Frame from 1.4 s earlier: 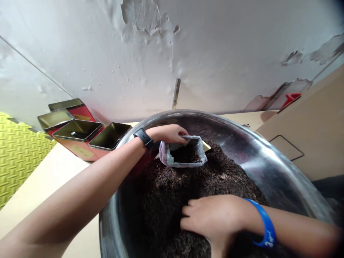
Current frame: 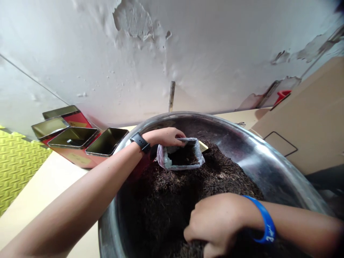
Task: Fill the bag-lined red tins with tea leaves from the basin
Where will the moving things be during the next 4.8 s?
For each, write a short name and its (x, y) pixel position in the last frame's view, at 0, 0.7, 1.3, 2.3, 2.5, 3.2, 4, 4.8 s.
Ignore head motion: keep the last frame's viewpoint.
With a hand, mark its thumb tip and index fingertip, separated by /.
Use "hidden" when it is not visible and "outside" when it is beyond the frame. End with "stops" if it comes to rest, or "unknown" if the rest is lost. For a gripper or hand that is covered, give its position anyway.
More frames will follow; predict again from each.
red tin lined with a plastic bag: (181, 155) (180, 154) (180, 153) (177, 147) (176, 148) (178, 148) (175, 150) (180, 152)
left hand: (183, 145)/(186, 143) (175, 143)/(182, 143) (166, 143)/(167, 145) (176, 135)/(180, 132) (177, 137)/(181, 134) (175, 136)/(181, 134) (179, 141)/(187, 140) (178, 140)/(185, 138)
right hand: outside/(198, 246) (194, 147)/(193, 144) (195, 151)/(190, 148) (208, 185)/(203, 177) (191, 155)/(189, 148) (172, 193)/(171, 185) (175, 170)/(175, 163) outside/(154, 223)

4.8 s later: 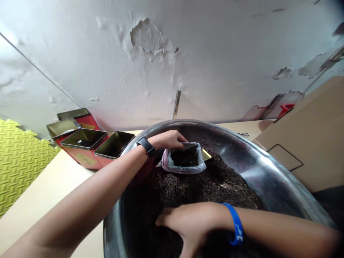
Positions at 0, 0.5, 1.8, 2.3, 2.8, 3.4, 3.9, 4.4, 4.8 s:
red tin lined with a plastic bag: (183, 159) (176, 160) (177, 160) (181, 160) stops
right hand: outside/(155, 230) (181, 170)/(176, 162) (179, 164)/(178, 156) (187, 155)/(181, 151) (192, 152)/(188, 144) (193, 152)/(189, 145) (192, 152)/(189, 145) (191, 154)/(188, 147) (190, 152)/(187, 147)

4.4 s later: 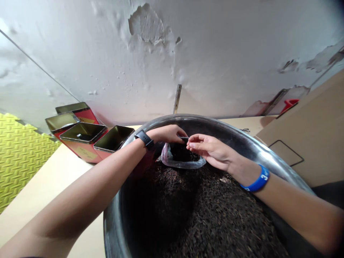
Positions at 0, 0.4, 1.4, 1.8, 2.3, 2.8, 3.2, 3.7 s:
red tin lined with a plastic bag: (182, 156) (182, 155) (180, 146) (180, 146) (180, 146) (181, 147) (178, 154) (179, 150)
left hand: (185, 144)/(188, 142) (184, 143)/(188, 142) (173, 132)/(178, 132) (173, 133)/(176, 133) (174, 133)/(177, 133) (178, 135)/(180, 133) (184, 142)/(189, 142) (182, 140)/(186, 139)
right hand: (191, 148)/(188, 141) (190, 146)/(187, 141) (189, 176)/(186, 165) (186, 199)/(173, 171) (174, 228)/(161, 206) (180, 210)/(181, 199) (180, 158)/(178, 149) (199, 156)/(182, 152)

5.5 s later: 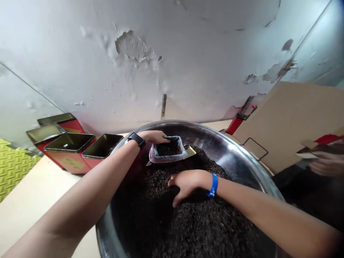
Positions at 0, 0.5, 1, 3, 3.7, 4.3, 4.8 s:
right hand: (177, 210)/(170, 188) (173, 197)/(175, 191) (174, 152)/(168, 150) (182, 157)/(169, 153) (177, 188)/(173, 191) (164, 171)/(165, 159) (165, 170)/(166, 159)

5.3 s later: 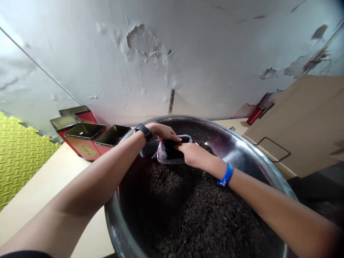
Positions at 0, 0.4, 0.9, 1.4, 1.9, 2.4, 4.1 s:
left hand: (179, 141)/(176, 144) (177, 142)/(174, 145) (178, 141)/(176, 144) (180, 140)/(176, 143) (177, 137)/(173, 140) (175, 132)/(170, 136) (174, 131)/(171, 137)
right hand: (185, 152)/(174, 151) (178, 155)/(174, 155) (171, 159)/(164, 157) (174, 239)/(149, 192) (174, 249)/(152, 206) (170, 247)/(155, 212) (186, 147)/(170, 146)

